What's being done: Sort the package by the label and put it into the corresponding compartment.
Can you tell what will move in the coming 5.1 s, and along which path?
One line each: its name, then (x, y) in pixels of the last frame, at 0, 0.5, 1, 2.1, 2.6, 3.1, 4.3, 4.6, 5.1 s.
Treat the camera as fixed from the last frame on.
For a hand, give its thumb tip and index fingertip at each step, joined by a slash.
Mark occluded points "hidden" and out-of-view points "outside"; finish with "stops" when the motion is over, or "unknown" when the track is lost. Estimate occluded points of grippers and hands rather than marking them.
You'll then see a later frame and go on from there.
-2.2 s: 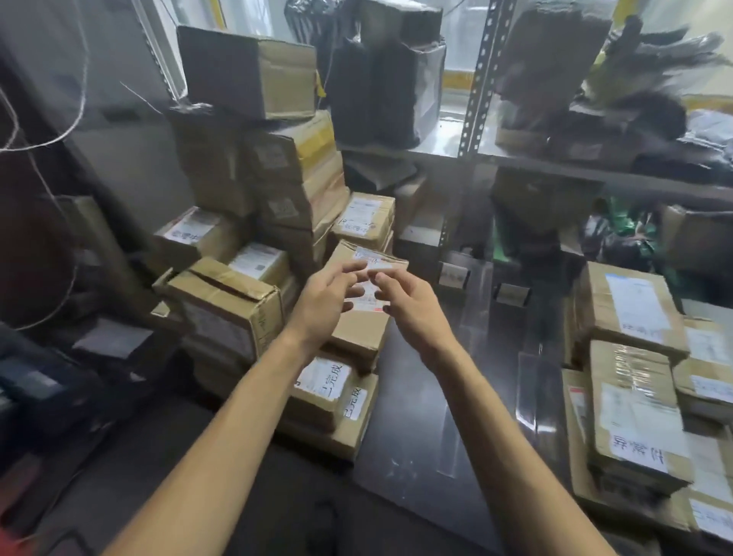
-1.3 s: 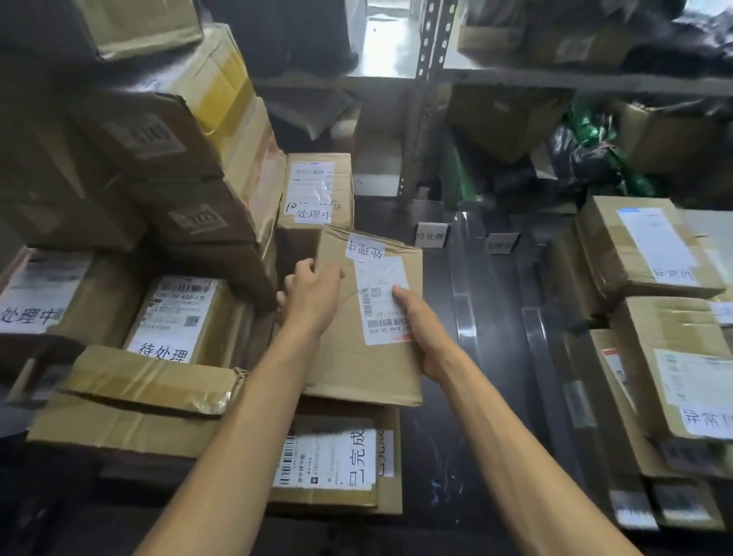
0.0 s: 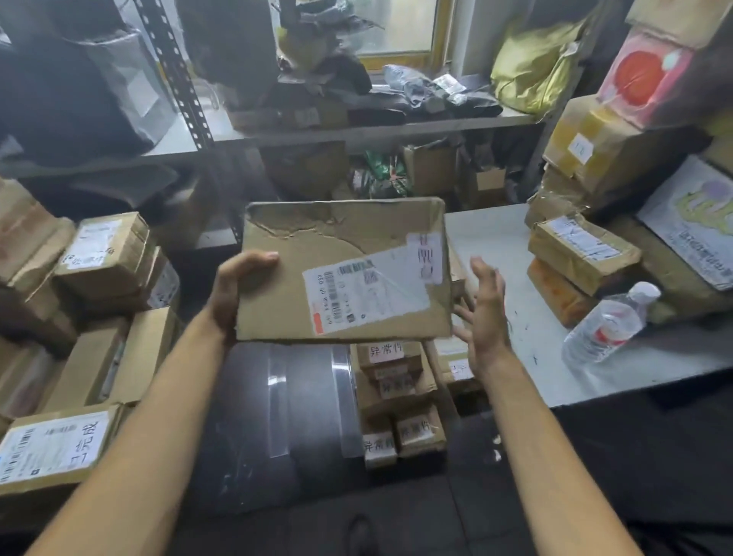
wide flat cardboard box labeled 处理中: hidden hidden (415, 325) (338, 259) (321, 247) (348, 241) (230, 274) (228, 290) (280, 282)

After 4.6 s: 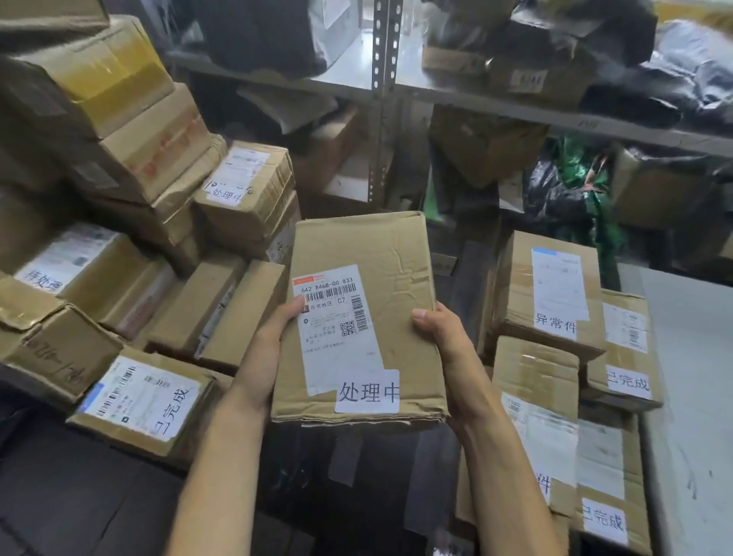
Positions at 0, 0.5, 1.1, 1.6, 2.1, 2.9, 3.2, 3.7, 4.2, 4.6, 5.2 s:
wide flat cardboard box labeled 处理中: (361, 319) (419, 316) (438, 295) (424, 292) (436, 289) (420, 280) (440, 266) (435, 261) (449, 267) (433, 281) (425, 299)
left hand: (306, 298)/(341, 301) (370, 283)/(397, 298) (390, 254)/(416, 270) (379, 255)/(404, 270) (391, 251)/(417, 266) (378, 241)/(403, 257) (393, 229)/(419, 244) (385, 250)/(414, 258) (390, 291)/(387, 285) (390, 292)/(387, 298) (382, 282)/(388, 278)
right hand: (406, 317)/(413, 301) (458, 297)/(464, 300) (479, 270)/(475, 273) (464, 265)/(468, 272) (478, 261)/(492, 265) (460, 257)/(475, 264) (480, 240)/(494, 245) (439, 242)/(481, 215) (459, 248)/(499, 219) (440, 265)/(483, 238) (461, 302)/(466, 285)

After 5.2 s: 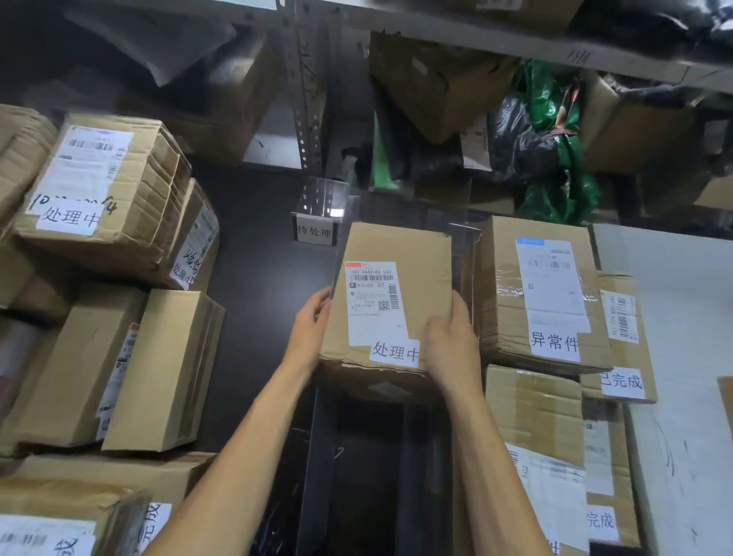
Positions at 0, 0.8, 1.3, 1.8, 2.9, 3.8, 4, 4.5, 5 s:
wide flat cardboard box labeled 处理中: (389, 304) (390, 319) (393, 319) (383, 319) stops
left hand: (335, 299)/(342, 289) (352, 311)/(348, 287) (348, 314)/(349, 300) (330, 322)/(352, 319) unknown
right hand: (437, 321)/(439, 292) (412, 346)/(423, 302) (420, 322)/(426, 299) (386, 348)/(370, 327) unknown

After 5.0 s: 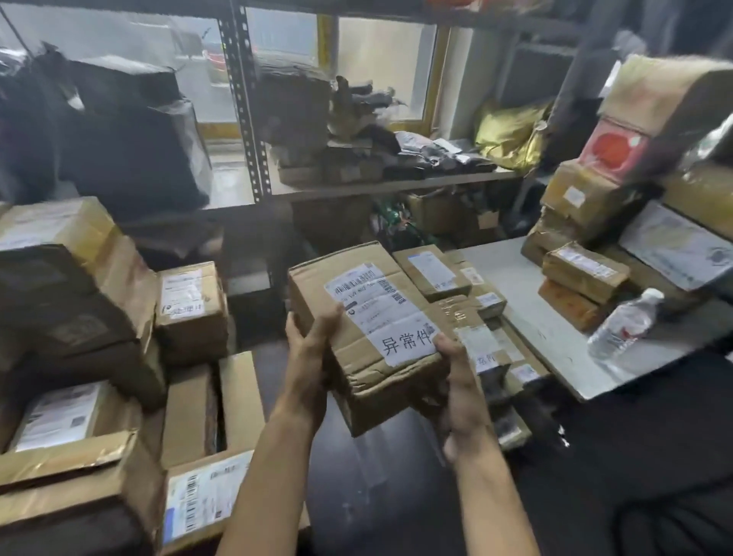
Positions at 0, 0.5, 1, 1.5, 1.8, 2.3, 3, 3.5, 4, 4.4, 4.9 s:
creased cardboard box labeled 异常件: (369, 332) (469, 348) (474, 268) (435, 250) stops
small yellow-taped box labeled 处理中: (52, 246) (52, 246) (52, 246) (52, 246) (52, 246) (52, 246) (52, 246) (52, 246) (62, 229) (43, 229) (50, 221)
left hand: (341, 308)/(318, 300) (455, 321)/(441, 322) (470, 272)/(454, 266) (450, 243)/(430, 250) (444, 239)/(424, 254) (394, 255)/(392, 253) (45, 452)/(73, 414) outside (6, 279)/(6, 264) (11, 273)/outside (32, 251)/outside
right hand: (447, 320)/(417, 312) (531, 361)/(512, 366) (516, 269)/(502, 277) (475, 239)/(462, 247) (474, 238)/(458, 247) (445, 235)/(427, 232) (156, 336)/(155, 328) (45, 222)/(116, 228) (105, 231)/(98, 244) (74, 257)/(126, 240) (55, 214)/(139, 220)

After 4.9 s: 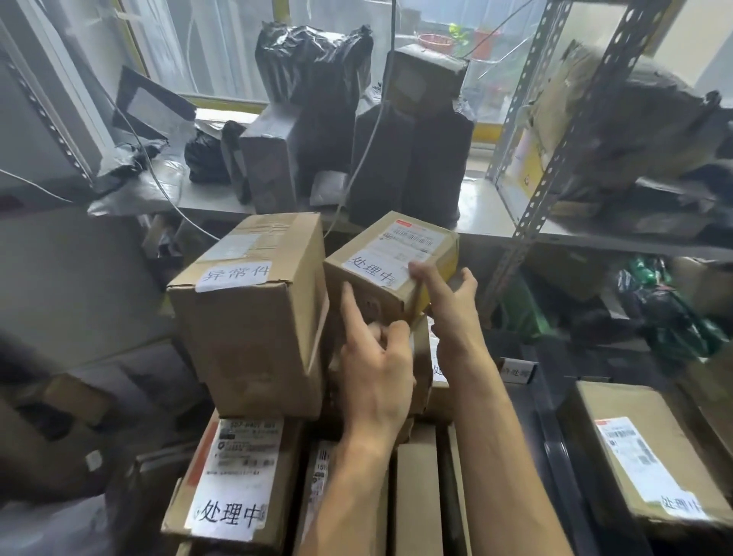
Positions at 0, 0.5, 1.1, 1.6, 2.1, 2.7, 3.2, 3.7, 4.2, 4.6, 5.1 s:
small yellow-taped box labeled 处理中: (392, 264) (507, 319) outside outside (730, 474) (686, 443) (682, 452) stops
long clear-taped box labeled 异常件: (254, 304) (254, 304) (254, 304) (254, 304) (254, 304) (254, 304) (254, 304) (254, 304) (268, 307) (280, 247) (534, 287)
left hand: (400, 320)/(346, 268) (411, 317)/(413, 290) outside outside (654, 503)/(669, 509) (658, 458)/(663, 452) (616, 501)/(648, 490) (195, 430)/(173, 379) (197, 275)/(235, 261) (231, 305)/(224, 240) (448, 325)/(456, 290)
right hand: (412, 263)/(451, 265) (542, 331)/(530, 290) outside outside outside (720, 451)/(706, 430) (703, 469)/(671, 465) (383, 333)/(378, 306) (292, 253)/(290, 239) (336, 215)/(325, 191) (658, 345)/(597, 284)

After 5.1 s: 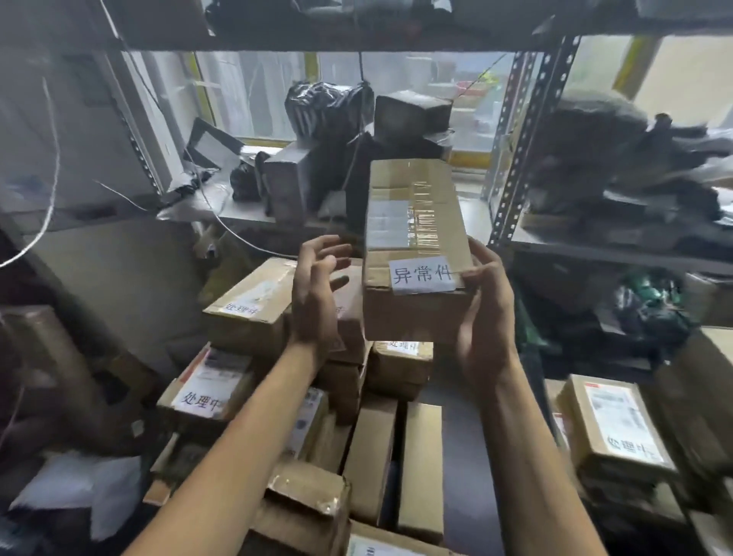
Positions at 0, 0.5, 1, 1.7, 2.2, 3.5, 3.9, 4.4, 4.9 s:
long clear-taped box labeled 异常件: (417, 246) (699, 344) outside outside outside outside outside hidden hidden
left hand: (331, 256)/(346, 239) (552, 334)/(566, 344) outside outside outside outside (662, 449)/(683, 433) (263, 377)/(303, 360) (162, 308)/(184, 300)
right hand: (460, 268)/(454, 241) outside outside outside outside outside outside (341, 365)/(322, 371) (269, 323)/(262, 345)

